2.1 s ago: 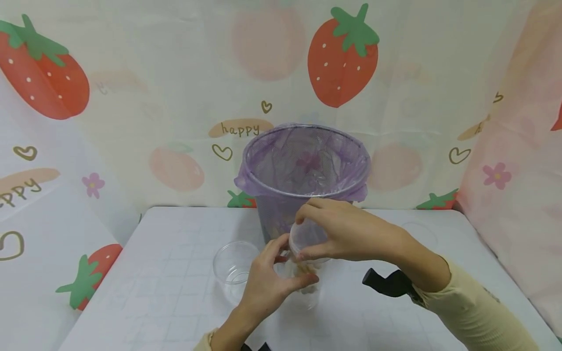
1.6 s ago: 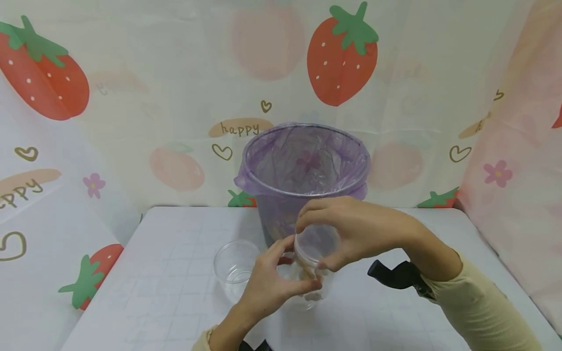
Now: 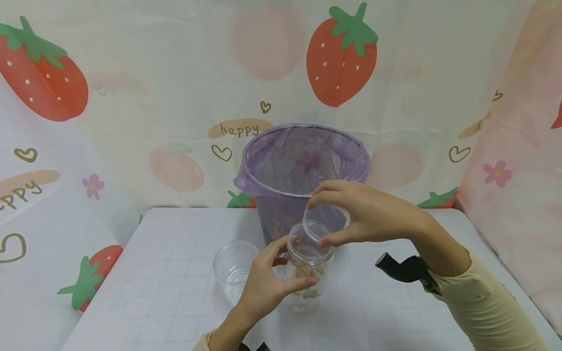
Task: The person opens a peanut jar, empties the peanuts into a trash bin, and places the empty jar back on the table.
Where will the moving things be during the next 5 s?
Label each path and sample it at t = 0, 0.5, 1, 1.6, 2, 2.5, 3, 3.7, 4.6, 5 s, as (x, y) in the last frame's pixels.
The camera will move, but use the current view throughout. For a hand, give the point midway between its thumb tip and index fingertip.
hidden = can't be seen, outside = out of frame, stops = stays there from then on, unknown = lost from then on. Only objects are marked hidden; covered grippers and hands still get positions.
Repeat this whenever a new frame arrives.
clear plastic jar lid: (327, 223) (337, 219) (357, 206) (380, 204) (388, 209) (391, 218) (389, 231) (388, 249) (388, 261) (388, 263)
right hand: (309, 224) (318, 221) (335, 207) (356, 205) (364, 210) (369, 215) (368, 226) (367, 243) (367, 254) (367, 256)

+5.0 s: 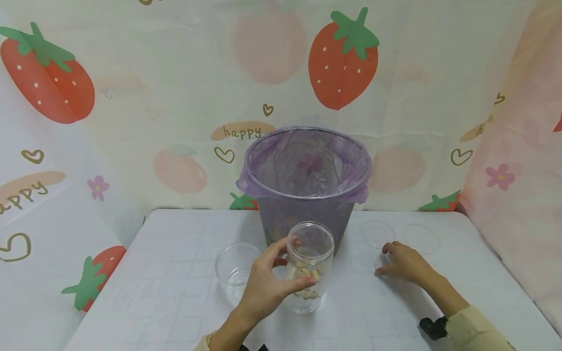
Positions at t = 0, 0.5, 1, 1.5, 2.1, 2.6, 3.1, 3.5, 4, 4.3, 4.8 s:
right hand: (369, 258) (370, 259) (370, 259) (370, 259) (370, 259) (370, 259) (369, 259) (370, 251) (375, 228) (377, 215) (374, 189)

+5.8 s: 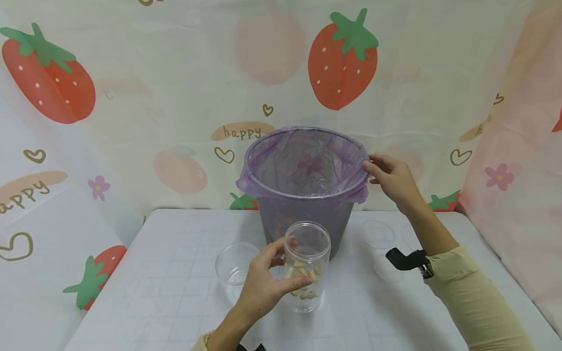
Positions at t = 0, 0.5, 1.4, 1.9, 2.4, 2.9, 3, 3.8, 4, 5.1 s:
clear plastic peanut jar: (306, 259) (307, 260) (305, 259) (289, 249) (262, 232) (243, 211) (239, 206) (216, 159) (217, 150) (230, 136)
left hand: (300, 252) (301, 252) (298, 252) (284, 243) (259, 229) (240, 206) (236, 202) (217, 158) (217, 148) (228, 141)

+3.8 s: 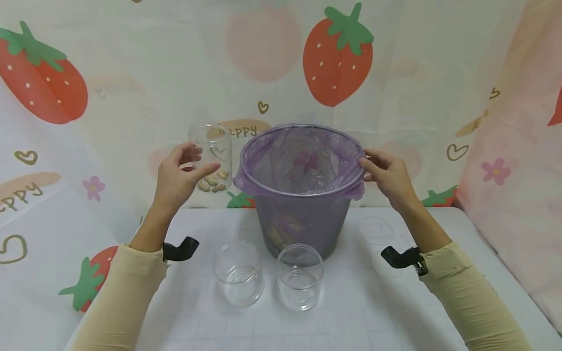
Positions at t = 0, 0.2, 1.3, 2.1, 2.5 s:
clear plastic peanut jar: (212, 158) (212, 149) (225, 135) stops
left hand: (212, 156) (212, 147) (223, 139) (227, 139) (233, 138)

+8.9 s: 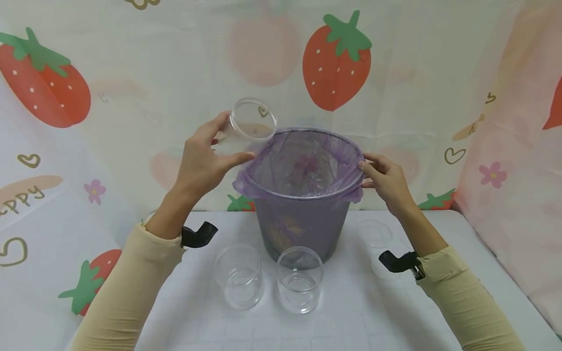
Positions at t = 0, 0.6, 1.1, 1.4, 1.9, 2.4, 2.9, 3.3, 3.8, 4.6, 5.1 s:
clear plastic peanut jar: (244, 132) (234, 140) (230, 145) (235, 153) (256, 176) (286, 197) (309, 216) (321, 228) (336, 242) (349, 251) (356, 251)
left hand: (244, 138) (232, 143) (226, 150) (231, 159) (249, 181) (277, 200) (300, 217) (311, 226) (327, 238) (340, 246) (346, 247)

